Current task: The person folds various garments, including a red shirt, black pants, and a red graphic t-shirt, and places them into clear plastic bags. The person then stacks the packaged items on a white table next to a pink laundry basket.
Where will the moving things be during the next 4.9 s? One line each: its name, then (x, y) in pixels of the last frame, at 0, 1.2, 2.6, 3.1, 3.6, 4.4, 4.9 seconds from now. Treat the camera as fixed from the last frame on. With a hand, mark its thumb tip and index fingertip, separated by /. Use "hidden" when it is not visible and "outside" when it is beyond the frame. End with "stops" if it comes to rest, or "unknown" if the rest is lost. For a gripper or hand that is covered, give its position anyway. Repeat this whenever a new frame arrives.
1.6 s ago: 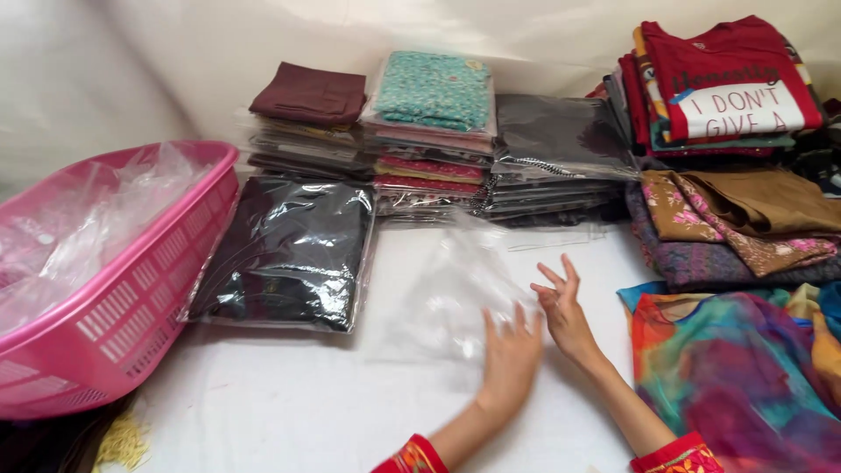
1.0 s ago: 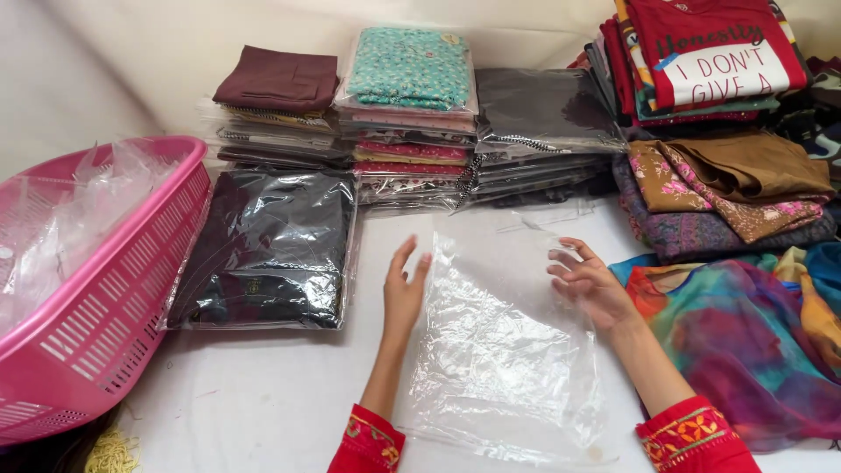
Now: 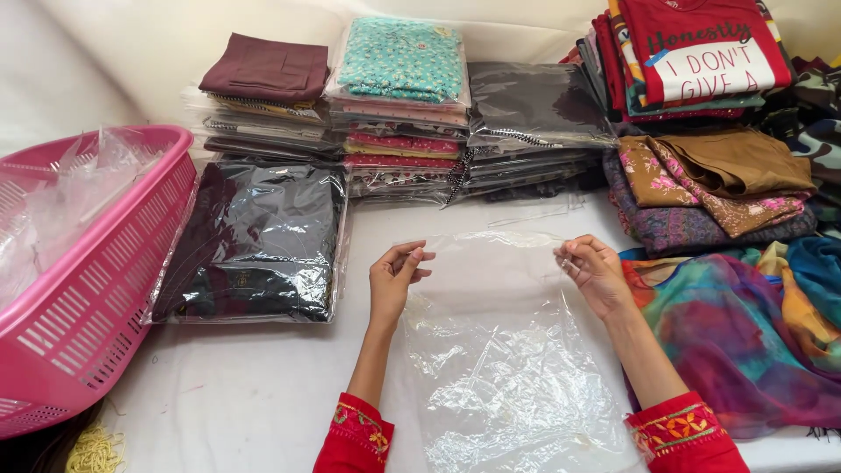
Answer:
clear plastic bag: (506, 361) (487, 396) (462, 302) (456, 303) (452, 299) (469, 274) (498, 243)
left hand: (419, 249)/(425, 243) (440, 267)/(435, 253) (476, 361)/(468, 288) (468, 335)/(460, 286) (431, 285)/(426, 258) (481, 295)/(468, 249) (440, 282)/(417, 244)
right hand: (572, 245)/(574, 248) (498, 334)/(482, 326) (497, 326)/(493, 280) (495, 325)/(493, 280) (453, 380)/(444, 354) (574, 243)/(563, 241) (565, 245)/(570, 239)

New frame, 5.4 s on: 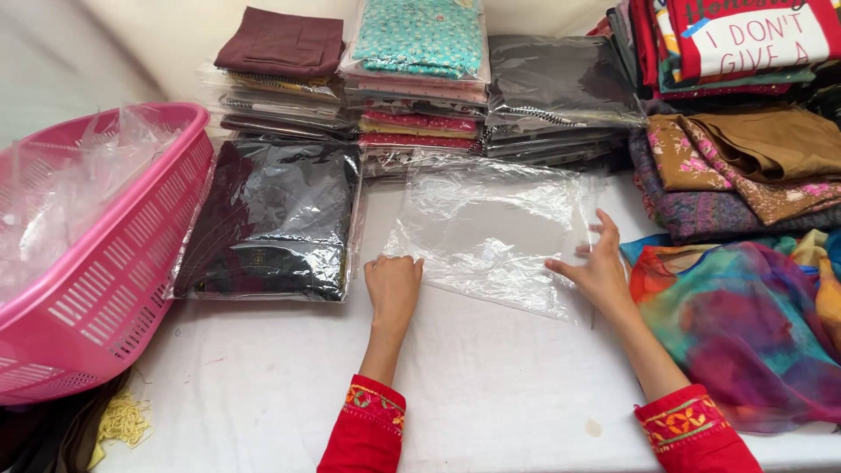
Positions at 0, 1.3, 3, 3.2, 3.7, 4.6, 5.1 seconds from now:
clear plastic bag: (491, 236) (457, 287) (457, 287) (457, 287) (457, 287) (457, 287) (437, 257)
red graphic t-shirt: (752, 20) (752, 20) (621, 6) (529, 81) (490, 280) (532, 280) (512, 281)
left hand: (423, 262)/(408, 273) (497, 295)/(497, 276) (490, 277)/(492, 268) (430, 247)/(439, 239) (412, 239)/(440, 242) (500, 316)/(494, 284) (447, 285)/(459, 273)
right hand: (549, 264)/(607, 213) (729, 110)/(682, 122) outside (615, 7)/(595, 13) (569, 272)/(560, 279) (598, 307)/(595, 289) (571, 352)/(568, 331)

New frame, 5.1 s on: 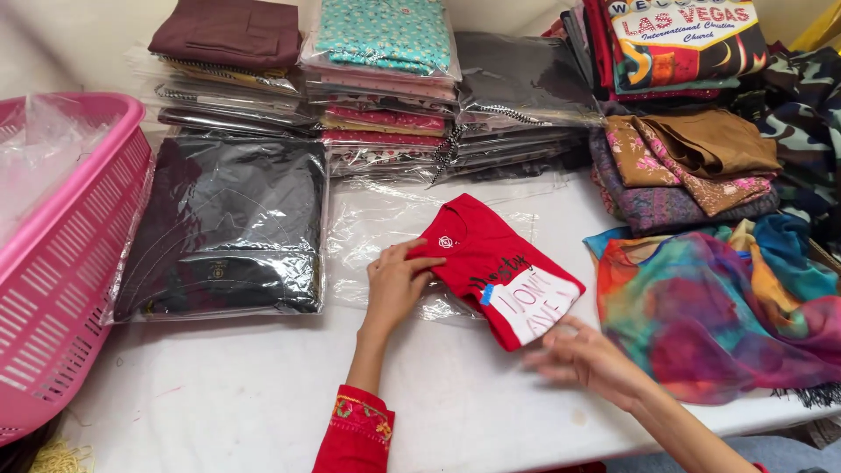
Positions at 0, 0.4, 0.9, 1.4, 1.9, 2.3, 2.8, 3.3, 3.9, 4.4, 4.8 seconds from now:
clear plastic bag: (420, 250) (423, 254) (427, 255) (427, 255) (427, 255) (427, 255) (425, 259) (430, 267) (433, 264) (429, 259) (419, 260)
red graphic t-shirt: (493, 269) (478, 270) (506, 253) (510, 260) (520, 254) (518, 250) (511, 262) (508, 254) (670, 232) (568, 286) (560, 289)
left hand: (431, 278)/(443, 264) (405, 260)/(418, 236) (443, 252)/(408, 231) (438, 272)/(420, 246) (488, 304)/(462, 297) (507, 325)/(503, 308) (440, 298)/(436, 282) (443, 262)/(436, 260) (486, 291)/(484, 278) (467, 260)/(471, 244) (480, 267)/(483, 248)
right hand: (555, 332)/(548, 313) (519, 255)/(517, 240) (524, 236)/(541, 203) (486, 295)/(470, 266) (471, 250)/(469, 221) (466, 249)/(464, 227) (466, 242)/(463, 223) (481, 279)/(471, 244) (659, 195)/(674, 170) (509, 280)/(506, 238) (503, 297)/(488, 272)

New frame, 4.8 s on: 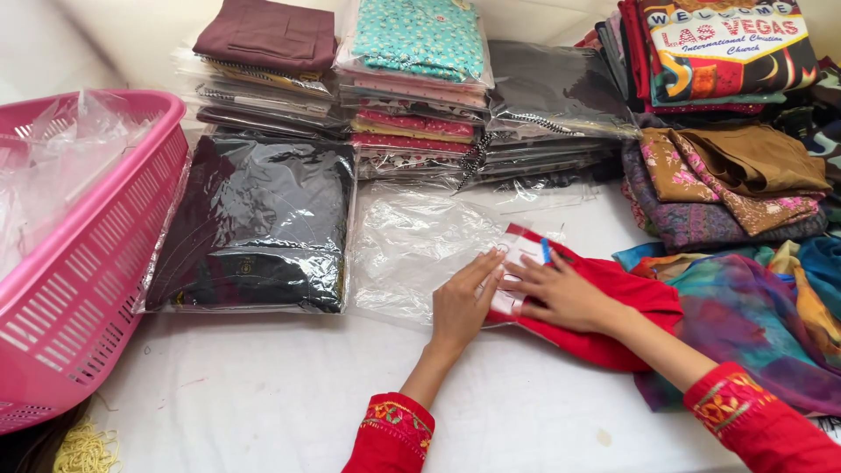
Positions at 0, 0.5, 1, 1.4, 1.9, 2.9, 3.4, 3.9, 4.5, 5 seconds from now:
clear plastic bag: (440, 263) (432, 258) (430, 264) (434, 272) (436, 258) (440, 258) (445, 263) (445, 266) (471, 271) (484, 283)
red graphic t-shirt: (581, 300) (543, 297) (537, 293) (526, 303) (542, 292) (533, 290) (530, 292) (468, 277) (505, 293) (480, 288)
left hand: (500, 274)/(504, 254) (509, 289)/(509, 266) (440, 261)/(432, 236) (441, 260)/(431, 242) (438, 267)/(430, 243) (432, 276)/(425, 249) (492, 286)/(486, 256) (501, 283)/(496, 257) (542, 305)/(541, 280) (552, 310)/(545, 271)
right hand: (522, 305)/(507, 279) (495, 302)/(475, 269) (476, 317)/(471, 263) (472, 335)/(452, 290) (490, 293)/(480, 258) (484, 284)/(487, 244) (483, 297)/(471, 252) (424, 282)/(413, 246) (503, 314)/(484, 278) (461, 314)/(438, 284)

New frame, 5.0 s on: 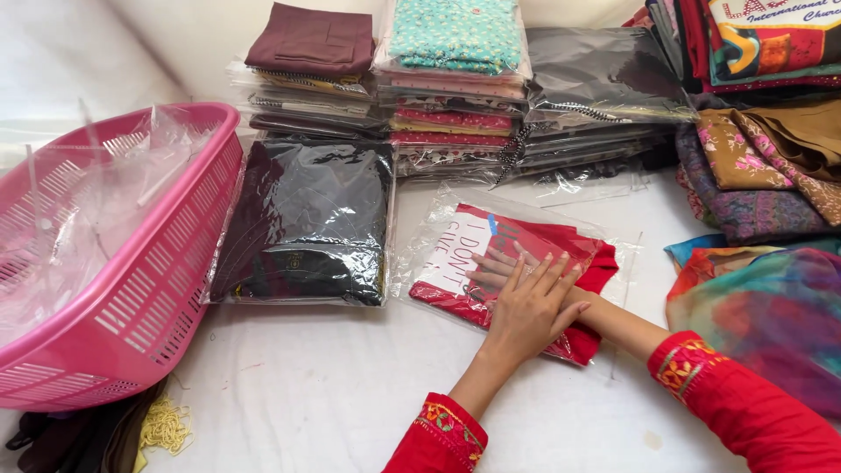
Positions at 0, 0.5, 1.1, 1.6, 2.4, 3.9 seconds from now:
clear plastic bag: (513, 276) (508, 277) (509, 276) (515, 266) (530, 291) (567, 193)
red graphic t-shirt: (513, 281) (498, 275) (492, 270) (494, 254) (511, 272) (568, 186)
left hand: (586, 305)/(578, 263) (585, 306)/(576, 267) (582, 303)/(573, 269) (520, 286)/(488, 253) (456, 340)/(398, 309) (427, 220)/(390, 189)
right hand: (493, 308)/(469, 278) (520, 310)/(499, 273) (558, 317)/(542, 273) (560, 241)/(553, 209) (619, 299)/(641, 305) (718, 153)/(732, 141)

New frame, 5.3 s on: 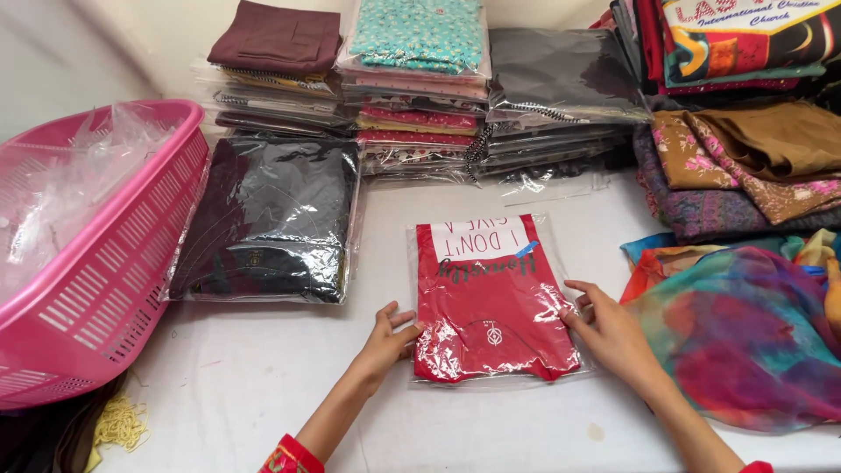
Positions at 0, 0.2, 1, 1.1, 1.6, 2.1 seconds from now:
clear plastic bag: (491, 300) (490, 299) (495, 302) (500, 303) (493, 278) (465, 300)
red graphic t-shirt: (491, 300) (490, 299) (495, 302) (500, 303) (493, 278) (465, 300)
left hand: (418, 322)/(392, 302) (425, 329)/(405, 300) (433, 337)/(423, 323) (438, 342)/(415, 318) (459, 267)/(429, 205) (398, 306)/(377, 257)
right hand: (565, 313)/(571, 282) (564, 318)/(574, 279) (581, 317)/(590, 311) (584, 320)/(586, 303) (558, 324)/(551, 293) (550, 333)/(530, 305)

